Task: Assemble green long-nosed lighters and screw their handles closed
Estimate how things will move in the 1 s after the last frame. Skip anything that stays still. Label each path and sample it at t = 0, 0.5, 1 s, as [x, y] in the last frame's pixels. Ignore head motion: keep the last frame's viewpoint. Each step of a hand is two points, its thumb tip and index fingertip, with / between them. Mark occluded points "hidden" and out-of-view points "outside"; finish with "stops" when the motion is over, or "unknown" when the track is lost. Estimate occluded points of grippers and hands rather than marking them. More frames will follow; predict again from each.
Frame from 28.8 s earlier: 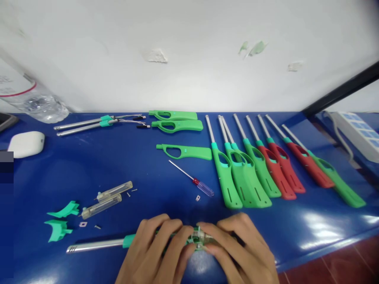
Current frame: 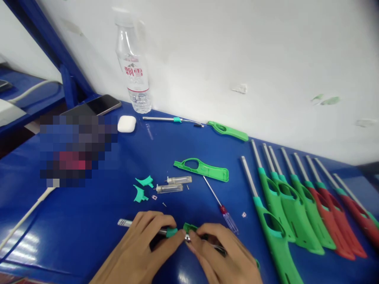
right hand: [200, 239]/[190, 238] [201, 242]/[193, 246] [206, 246]/[192, 242]

